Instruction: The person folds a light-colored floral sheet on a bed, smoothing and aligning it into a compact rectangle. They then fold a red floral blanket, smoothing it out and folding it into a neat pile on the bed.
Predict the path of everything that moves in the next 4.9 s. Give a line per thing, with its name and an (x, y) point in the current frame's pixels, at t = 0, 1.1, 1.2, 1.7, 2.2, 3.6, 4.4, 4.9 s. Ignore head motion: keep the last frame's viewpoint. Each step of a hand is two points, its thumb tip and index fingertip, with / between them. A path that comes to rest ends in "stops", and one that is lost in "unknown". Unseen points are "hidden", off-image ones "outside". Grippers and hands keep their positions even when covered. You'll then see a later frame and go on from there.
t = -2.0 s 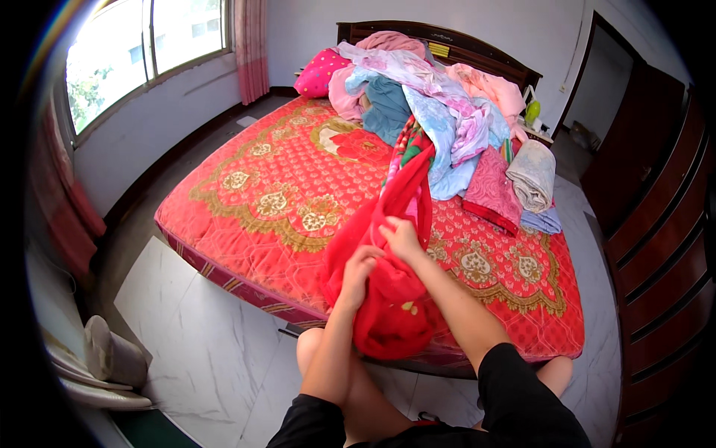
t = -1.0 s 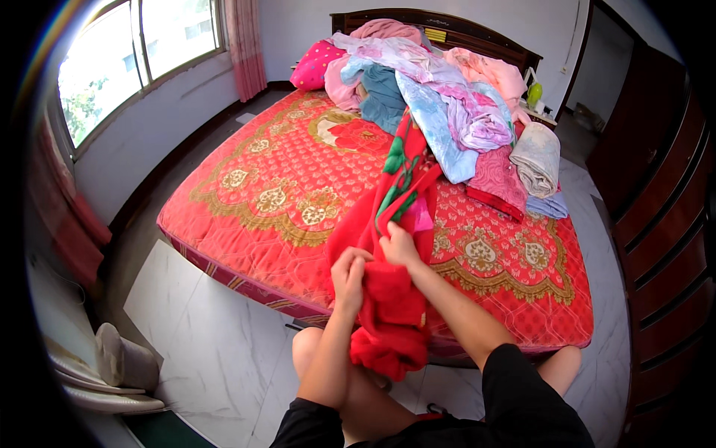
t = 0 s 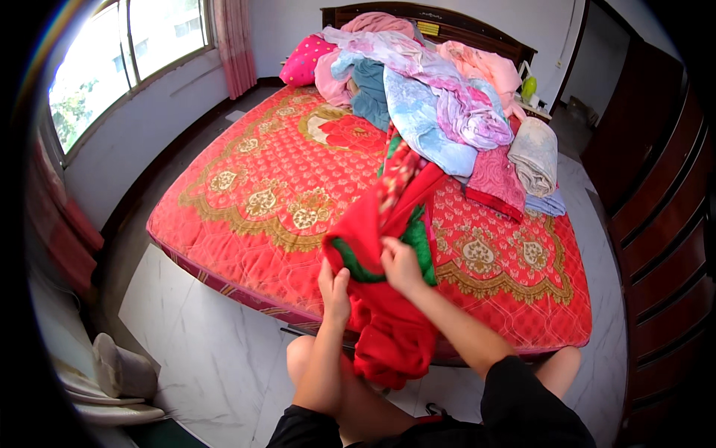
red floral blanket: (383, 260) (395, 257) (392, 267) (401, 298) (420, 289) (304, 283) (337, 263) (332, 266)
left hand: (346, 269)/(347, 256) (306, 338)/(315, 336) (305, 354)/(314, 352) (352, 310)/(333, 265) (391, 278)/(405, 264) (193, 262)/(181, 241) (266, 276)/(234, 262) (313, 283)/(292, 243)
right hand: (385, 250)/(381, 238) (432, 272)/(419, 273) (424, 258)/(411, 262) (345, 377)/(354, 371) (485, 317)/(493, 296) (349, 282)/(355, 270) (401, 224)/(418, 212) (357, 303)/(373, 272)

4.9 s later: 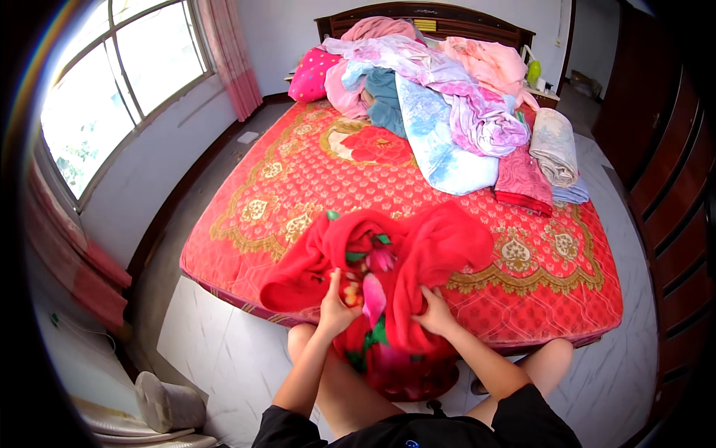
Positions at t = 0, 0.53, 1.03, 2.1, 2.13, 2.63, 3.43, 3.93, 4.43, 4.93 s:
red floral blanket: (380, 286) (442, 184) (433, 206) (422, 202) (424, 201) (428, 209) (410, 223) (419, 231) (433, 250) (457, 247)
left hand: (365, 305)/(338, 269) (411, 138)/(405, 102) (413, 229)/(402, 212) (271, 199)/(270, 180) (260, 195)/(256, 178) (384, 302)/(375, 276) (381, 290)/(387, 273) (476, 292)/(473, 268) (495, 356)/(508, 335) (413, 345)/(416, 319)
right hand: (408, 317)/(418, 285) (464, 167)/(481, 141) (464, 214)/(472, 202) (547, 242)/(545, 234) (560, 241)/(559, 233) (490, 284)/(495, 263) (506, 270)/(519, 259) (459, 391)/(457, 380) (528, 257)/(528, 247) (542, 320)/(548, 308)

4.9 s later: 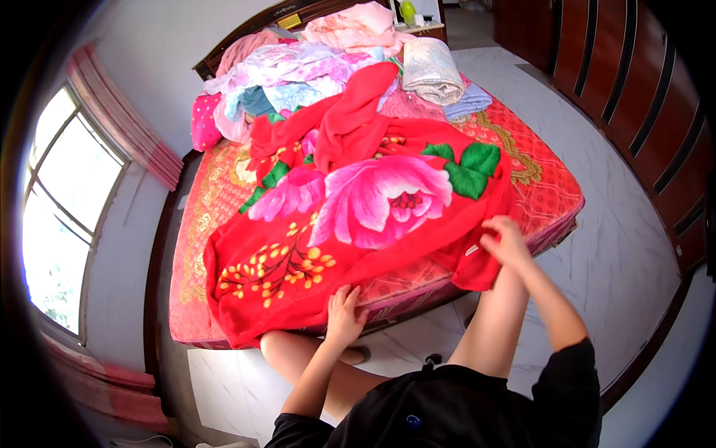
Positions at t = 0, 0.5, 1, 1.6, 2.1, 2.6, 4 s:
red floral blanket: (358, 207) (362, 211) (352, 209) (350, 189) (366, 202) (363, 211) (396, 190)
left hand: (365, 311)/(355, 287) (290, 299)/(292, 284) (261, 256)/(254, 256) (379, 251)/(376, 246) (350, 289)/(349, 291) (404, 262)/(395, 237) (451, 229)/(443, 207)
right hand: (485, 236)/(486, 222) (560, 200)/(567, 195) (535, 159)/(542, 155) (513, 189)/(517, 189) (538, 199)/(537, 205) (469, 173)/(479, 164) (523, 164)/(531, 160)

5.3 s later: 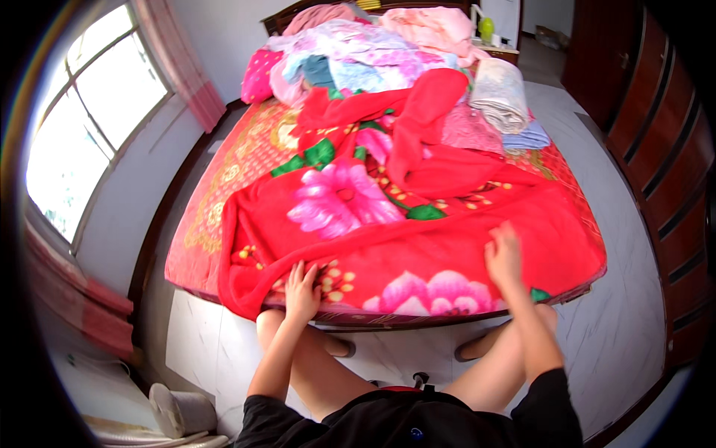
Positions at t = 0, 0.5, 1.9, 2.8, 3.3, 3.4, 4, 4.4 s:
red floral blanket: (392, 207) (353, 216) (311, 209) (242, 212) (256, 205) (243, 209) (232, 221) (233, 220)
left hand: (316, 288)/(314, 267) (276, 302)/(262, 269) (253, 264)/(256, 258) (207, 234)/(204, 225) (216, 259)/(221, 246) (212, 251)/(217, 237) (192, 237)/(190, 227) (205, 240)/(216, 251)
right hand: (489, 247)/(495, 232) (410, 281)/(416, 263) (261, 258)/(258, 241) (225, 234)/(226, 236) (242, 192)/(249, 190) (215, 187)/(220, 186) (240, 229)/(249, 221) (195, 201)/(206, 194)

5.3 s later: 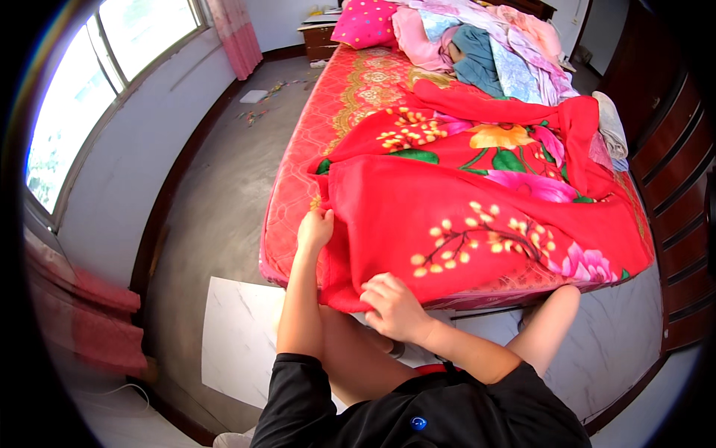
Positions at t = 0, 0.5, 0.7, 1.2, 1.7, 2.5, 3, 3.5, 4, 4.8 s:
red floral blanket: (470, 196) (476, 196) (474, 187) (477, 183) (489, 164) (470, 195) (460, 184) (427, 182) (433, 183) (469, 186)
left hand: (333, 210)/(327, 217) (331, 194)/(329, 195) (320, 143)/(317, 142) (322, 219)/(315, 225) (298, 168)/(294, 163) (293, 254)/(289, 240) (387, 223)/(375, 199) (395, 223)/(380, 199) (400, 228)/(393, 201) (399, 233)/(393, 206)
right hand: (371, 312)/(368, 300) (356, 286)/(356, 267) (353, 260)/(353, 248) (424, 277)/(422, 260) (529, 203)/(521, 185) (485, 291)/(474, 278) (380, 190)/(375, 176) (319, 178)/(319, 165) (366, 171)/(370, 165) (504, 227)/(504, 219)

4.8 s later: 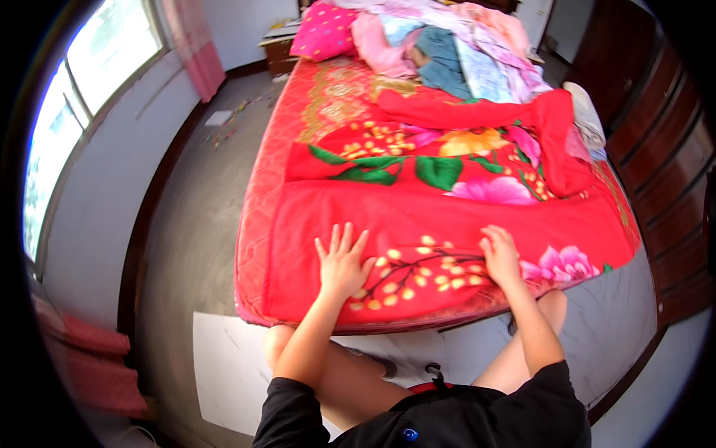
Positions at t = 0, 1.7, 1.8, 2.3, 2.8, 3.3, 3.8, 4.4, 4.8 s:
red floral blanket: (442, 202) (514, 207) (506, 206) (520, 202) (536, 211) (555, 215) (562, 209) (563, 205) (572, 206)
left hand: (372, 259)/(363, 231) (436, 286)/(432, 273) (449, 287)/(441, 266) (511, 284)/(506, 263) (514, 289)/(508, 266) (508, 283)/(506, 261) (522, 274)/(515, 265) (562, 217)/(556, 208) (569, 192)/(568, 187)
right hand: (483, 240)/(482, 232) (566, 275)/(562, 278) (563, 278)/(560, 281) (566, 240)/(565, 239) (589, 254)/(592, 238) (590, 252)/(593, 236) (602, 231)/(599, 226) (602, 213)/(604, 210) (609, 211)/(610, 211)

